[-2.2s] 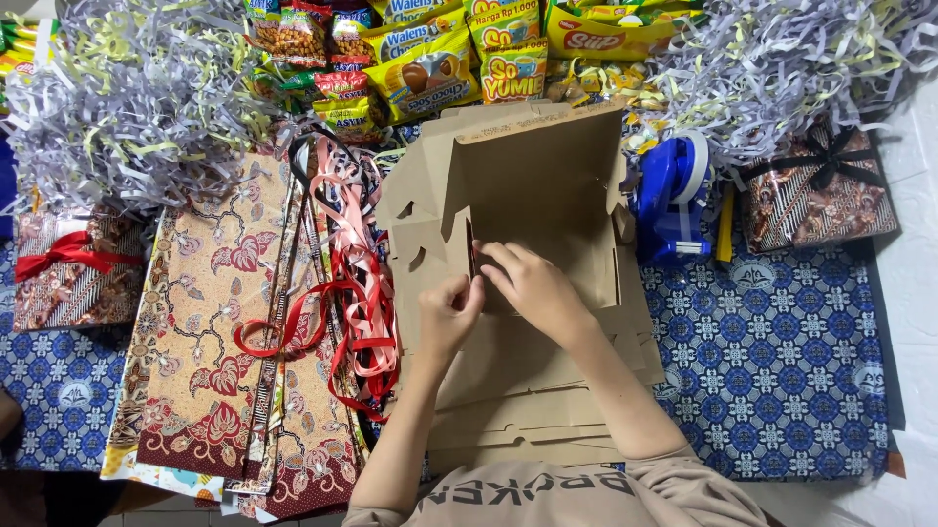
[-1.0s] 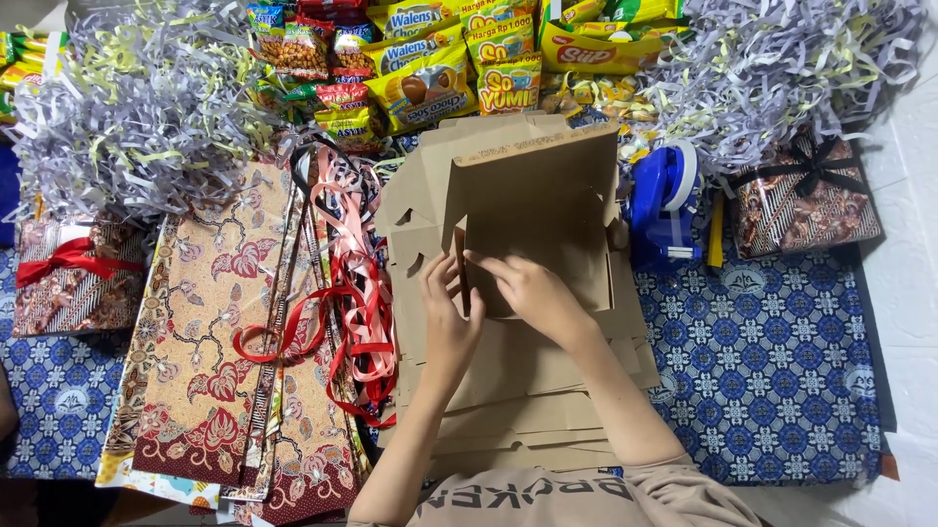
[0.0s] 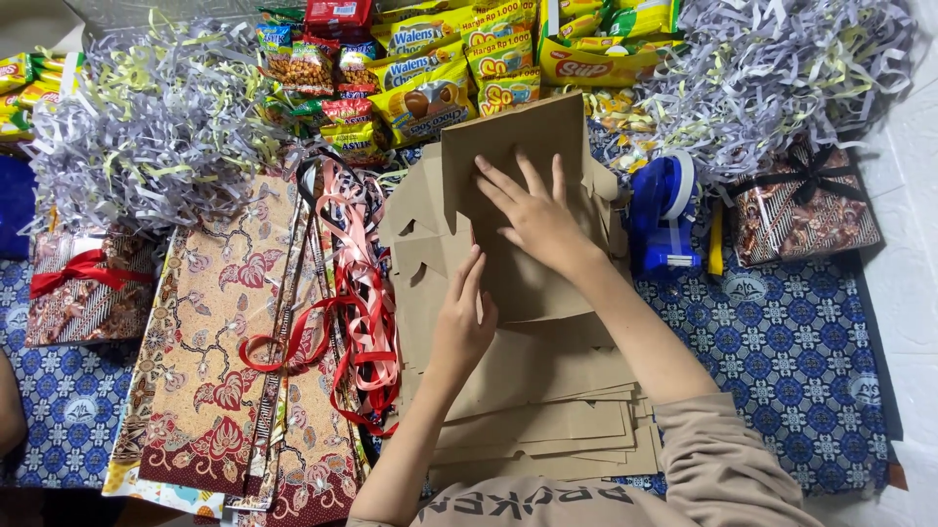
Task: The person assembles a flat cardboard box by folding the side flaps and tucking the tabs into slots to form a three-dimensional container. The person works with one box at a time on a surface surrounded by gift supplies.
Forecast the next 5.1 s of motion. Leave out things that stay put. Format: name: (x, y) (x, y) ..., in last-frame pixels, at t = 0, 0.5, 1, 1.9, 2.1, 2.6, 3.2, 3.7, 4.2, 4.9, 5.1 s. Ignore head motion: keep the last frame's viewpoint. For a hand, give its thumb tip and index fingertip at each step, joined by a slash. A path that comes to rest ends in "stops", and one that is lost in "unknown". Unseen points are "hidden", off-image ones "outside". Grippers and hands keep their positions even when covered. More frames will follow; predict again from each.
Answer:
brown cardboard box with hinged lid: (528, 224) (534, 226) (532, 234) (539, 246) (533, 245) (524, 243) (521, 242) (520, 240) (520, 242) (527, 248) (527, 246)
left hand: (484, 299)/(485, 257) (433, 230)/(429, 206) (472, 198)/(466, 196) (486, 231)/(495, 226) (488, 226)/(489, 222) (454, 265)/(441, 240) (465, 302)/(457, 264) (466, 296)/(456, 266) (453, 306)/(443, 259) (480, 303)/(475, 272) (544, 326)/(551, 302)
right hand: (508, 230)/(477, 176) (623, 160)/(616, 124) (570, 169)/(582, 160) (562, 225)/(551, 212) (557, 220)/(547, 196) (532, 245)/(520, 235) (490, 280)/(458, 265) (485, 290)/(455, 276) (533, 278)/(512, 247) (623, 296)/(615, 242) (608, 293)/(610, 254)

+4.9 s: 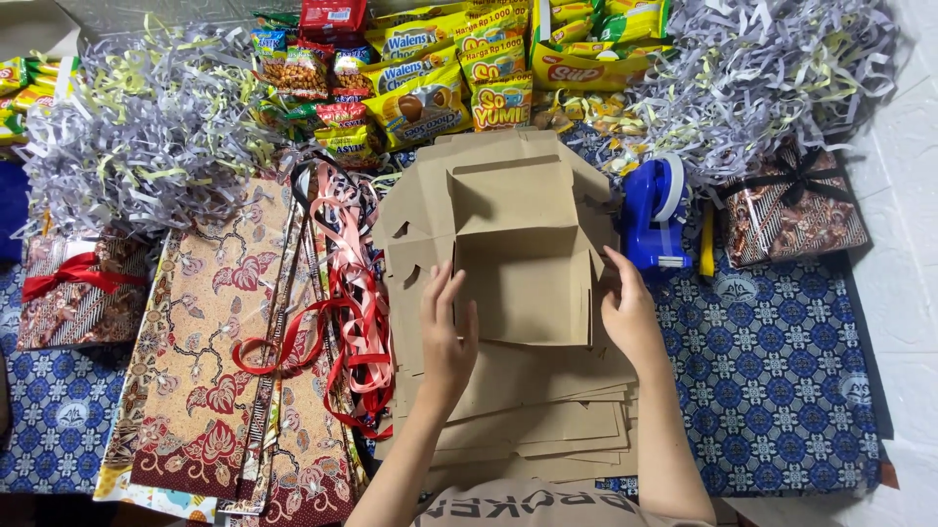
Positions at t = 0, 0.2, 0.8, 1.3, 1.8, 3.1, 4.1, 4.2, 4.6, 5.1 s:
brown cardboard box with hinged lid: (519, 249) (519, 247) (509, 240) (506, 239) (499, 241) stops
left hand: (472, 304)/(466, 273) (536, 327)/(542, 302) (581, 332)/(589, 291) (566, 327)/(596, 293) (565, 330)/(587, 309) (569, 322)/(586, 286) (572, 321)/(585, 290) (573, 320)/(584, 292) (573, 319)/(579, 302) (571, 322)/(587, 289)
right hand: (614, 297)/(606, 243) (599, 293)/(601, 255) (590, 269)/(593, 253) (600, 254)/(604, 239) (577, 238)/(573, 229) (589, 245)/(579, 205) (588, 245)/(571, 221) (588, 247)/(571, 225) (581, 247)/(575, 237) (586, 242)/(582, 239)

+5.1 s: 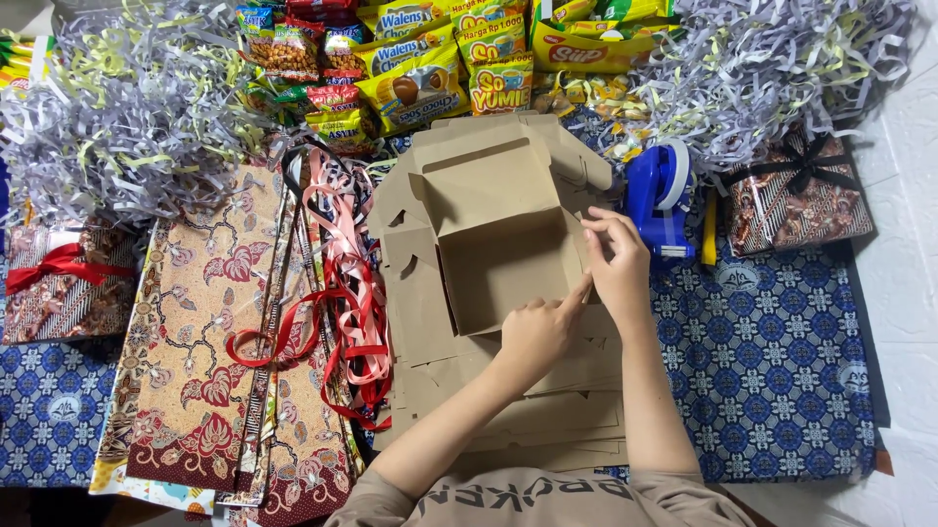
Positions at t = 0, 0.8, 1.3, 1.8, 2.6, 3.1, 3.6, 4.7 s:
left hand: (572, 311)/(589, 278) (574, 313)/(582, 292) (496, 268)/(498, 231) (488, 270)/(469, 222) (443, 277)/(429, 239) (457, 262)/(437, 226) (447, 261)/(437, 226) (442, 262)/(437, 232)
right hand: (589, 230)/(584, 227) (591, 239)/(572, 227) (580, 242)/(589, 204) (567, 244)/(567, 226) (559, 268)/(582, 222) (571, 272)/(575, 217) (576, 223)/(574, 204) (582, 242)/(569, 227)

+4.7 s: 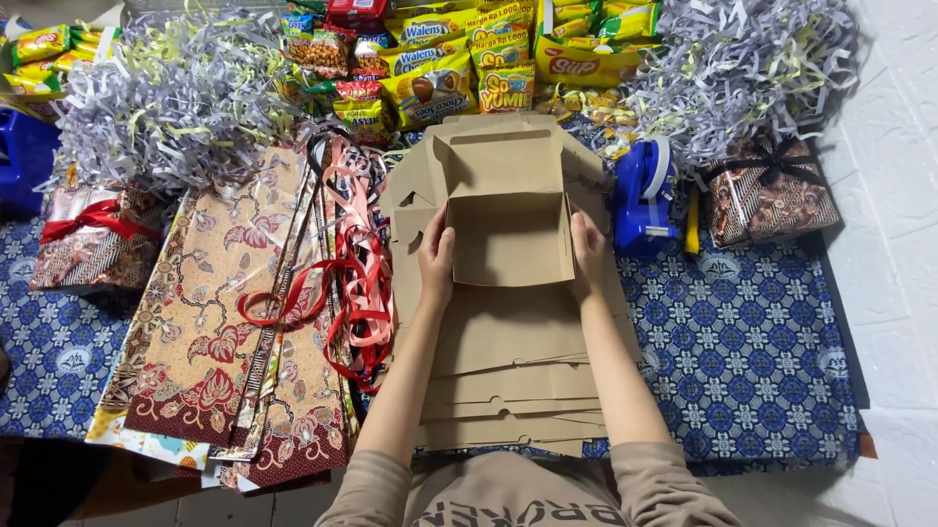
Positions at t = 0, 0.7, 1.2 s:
right hand: (575, 217)/(564, 207) (573, 211)/(569, 193) (585, 209)/(573, 190)

